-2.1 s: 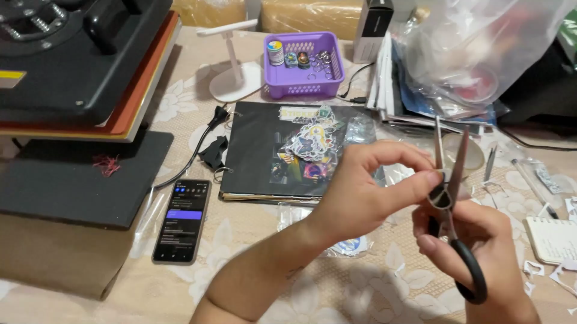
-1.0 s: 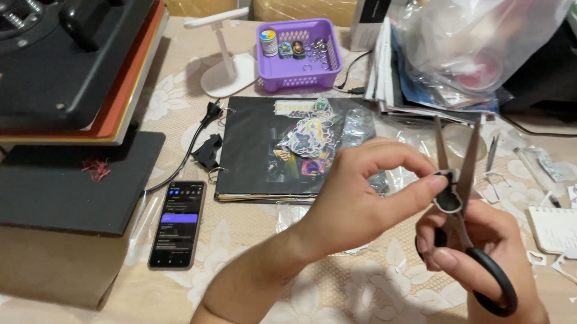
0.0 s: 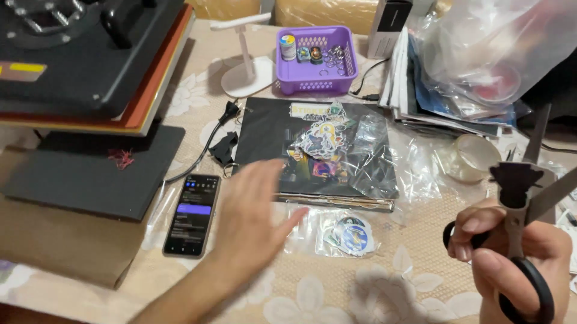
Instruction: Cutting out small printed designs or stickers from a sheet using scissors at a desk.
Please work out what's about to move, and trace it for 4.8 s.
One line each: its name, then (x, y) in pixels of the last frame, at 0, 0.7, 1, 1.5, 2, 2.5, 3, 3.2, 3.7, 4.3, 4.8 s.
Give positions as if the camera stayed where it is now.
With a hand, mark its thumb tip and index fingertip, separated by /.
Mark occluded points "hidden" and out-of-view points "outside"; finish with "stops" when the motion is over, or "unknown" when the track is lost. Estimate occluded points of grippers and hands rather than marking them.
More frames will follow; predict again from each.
black-handled scissors: (516, 218) (475, 222) (482, 224) (488, 224) (486, 221) (474, 223) (435, 223) (434, 224) (442, 235) (428, 225) (427, 224)
small dark figure sticker: (516, 182) (467, 183) (476, 187) (482, 187) (480, 185) (467, 187) (422, 189) (419, 190) (447, 210) (423, 202) (421, 202)
smartphone: (192, 215) (190, 224) (263, 192) (278, 181) (278, 177) (238, 196) (188, 239) (199, 234) stops
left hand: (306, 209)/(282, 164) (206, 258)/(158, 268) (265, 228)/(219, 256) (285, 223)/(232, 250) (286, 220)/(233, 247) (250, 239)/(200, 241) (204, 266)/(158, 268) (236, 254)/(199, 223) (454, 189)/(442, 193) (420, 188)/(412, 192) (419, 188)/(410, 193)
right hand: (479, 249)/(467, 227) (438, 245)/(439, 235) (447, 251)/(442, 237) (449, 251)/(448, 237) (446, 247)/(447, 237) (438, 252)/(441, 247) (407, 253)/(409, 239) (406, 255)/(409, 241) (414, 263)/(414, 248) (402, 249)/(401, 234) (401, 244)/(405, 237)

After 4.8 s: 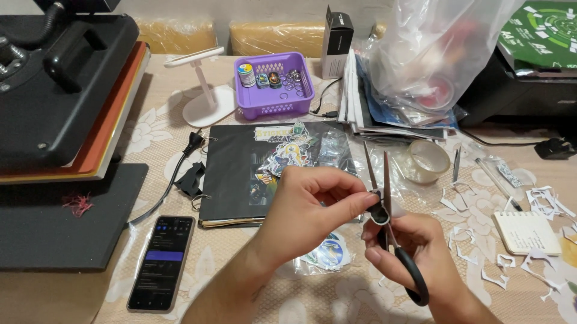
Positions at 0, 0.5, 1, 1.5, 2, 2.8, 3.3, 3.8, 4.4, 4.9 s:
black-handled scissors: (389, 229) (387, 228) (389, 225) (395, 224) (396, 222) (399, 221) (401, 224) (397, 220) (394, 216) (389, 213)
small dark figure sticker: (378, 210) (378, 210) (381, 206) (390, 206) (394, 204) (399, 205) (395, 205) (380, 204) (376, 181) (374, 181)
left hand: (375, 197)/(368, 202) (373, 197)/(371, 200) (376, 195)/(372, 200) (382, 196)/(379, 200) (385, 202)/(384, 209) (390, 205)/(384, 211) (383, 196)/(378, 200) (376, 186)/(370, 192) (381, 189)/(377, 189) (381, 187)/(378, 201)
right hand: (367, 250)/(370, 243) (368, 250)/(370, 242) (370, 246)/(372, 241) (373, 242)/(374, 234) (375, 241)/(376, 231) (379, 241)/(381, 230) (379, 242)/(382, 236) (379, 246)/(381, 243) (372, 237)/(377, 236) (367, 237)/(373, 234)

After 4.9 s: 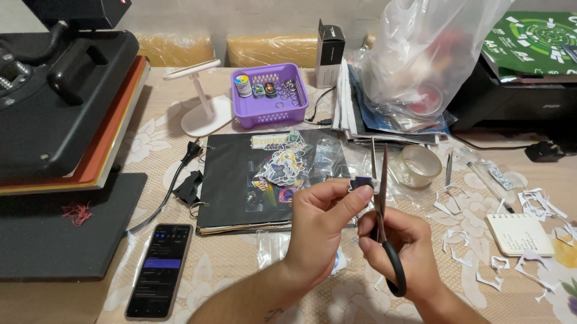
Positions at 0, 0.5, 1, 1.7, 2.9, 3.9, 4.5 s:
small dark figure sticker: (362, 184) (363, 185) (363, 185) (369, 185) (357, 195) (357, 199) (372, 201)
left hand: (369, 191)/(366, 203) (371, 191)/(368, 210) (372, 191)/(367, 212) (367, 189)/(368, 191) (360, 202)/(360, 200) (360, 194)/(358, 198) (369, 199)/(365, 201)
right hand: (359, 240)/(365, 237) (357, 237)/(365, 233) (357, 236)/(365, 234) (368, 241)/(375, 240) (368, 249)/(373, 249) (368, 248)/(374, 247) (372, 241)/(377, 239)

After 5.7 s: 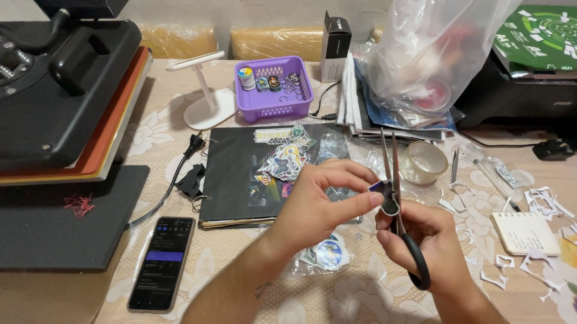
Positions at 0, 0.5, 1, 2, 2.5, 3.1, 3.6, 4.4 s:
black-handled scissors: (398, 211) (398, 211) (394, 211) (391, 213) stops
small dark figure sticker: (386, 195) (379, 193) (371, 189) (371, 179) (373, 182) (366, 189) (372, 188) (375, 196)
left hand: (379, 198)/(376, 198) (374, 190)/(371, 192) (368, 183)/(366, 184) (375, 185)/(378, 181) (377, 191)/(375, 187) (374, 196)/(369, 193) (378, 194)/(376, 191) (375, 190)/(373, 191)
right hand: (377, 232)/(383, 231) (378, 234)/(382, 233) (375, 235)/(382, 235) (369, 235)/(377, 235) (372, 236)/(379, 236) (371, 243)/(375, 242) (370, 239)/(376, 236) (367, 239)/(375, 236)

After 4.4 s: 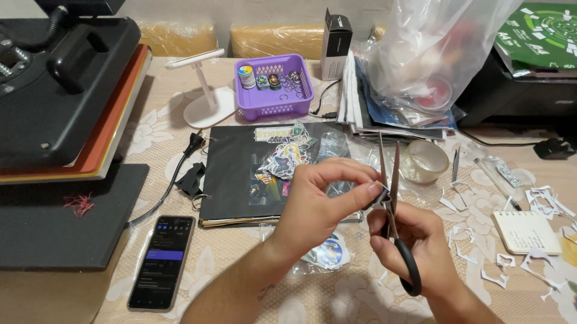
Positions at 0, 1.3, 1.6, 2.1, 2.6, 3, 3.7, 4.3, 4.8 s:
black-handled scissors: (391, 214) (433, 180) (431, 189) (467, 220) (472, 228) (476, 234) stops
small dark figure sticker: (378, 194) (388, 192) (395, 201) (375, 190) (380, 188) (380, 192) (404, 182) (428, 180) (393, 185)
clear plastic bag: (370, 157) (370, 157) (370, 157) (370, 157) (370, 157) (370, 157) (370, 157) (393, 176) (388, 169)
left hand: (378, 189)/(375, 189) (387, 190)/(386, 190) (393, 197)/(392, 193) (371, 187)/(372, 182) (374, 193)/(371, 191) (378, 197)/(370, 197) (389, 219)/(371, 216) (387, 212)/(386, 212) (388, 206)/(388, 200)
right hand: (369, 237)/(377, 235) (399, 202)/(410, 193) (400, 202)/(409, 200) (471, 241)/(465, 219) (436, 229)/(434, 211) (391, 193)/(392, 188) (416, 184)/(421, 177) (439, 185)/(441, 179) (401, 182)/(394, 173)

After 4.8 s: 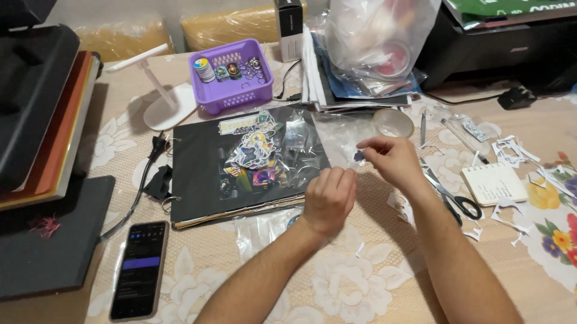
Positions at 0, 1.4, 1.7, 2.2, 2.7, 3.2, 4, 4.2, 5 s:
black-handled scissors: (444, 193) (444, 193) (444, 193) (444, 193) (444, 193) (444, 193) (440, 187) (439, 188) (400, 175)
round blue sticker: (308, 233) (308, 233) (308, 233) (308, 233) (302, 232) (338, 204) (316, 181) (319, 183) (327, 197)
left hand: (353, 179)/(353, 173) (361, 190)/(358, 168) (306, 187)/(294, 202) (294, 253)/(294, 221) (292, 254)/(292, 219) (294, 257)/(289, 215) (317, 191)/(312, 174) (314, 194)/(321, 174) (326, 195)/(324, 192)
right hand: (365, 153)/(358, 145) (383, 146)/(381, 138) (347, 231)/(342, 219) (325, 222)/(321, 219) (306, 238)/(316, 221) (349, 204)/(346, 199) (459, 199)/(447, 187) (461, 206)/(455, 194) (411, 189)/(403, 177)

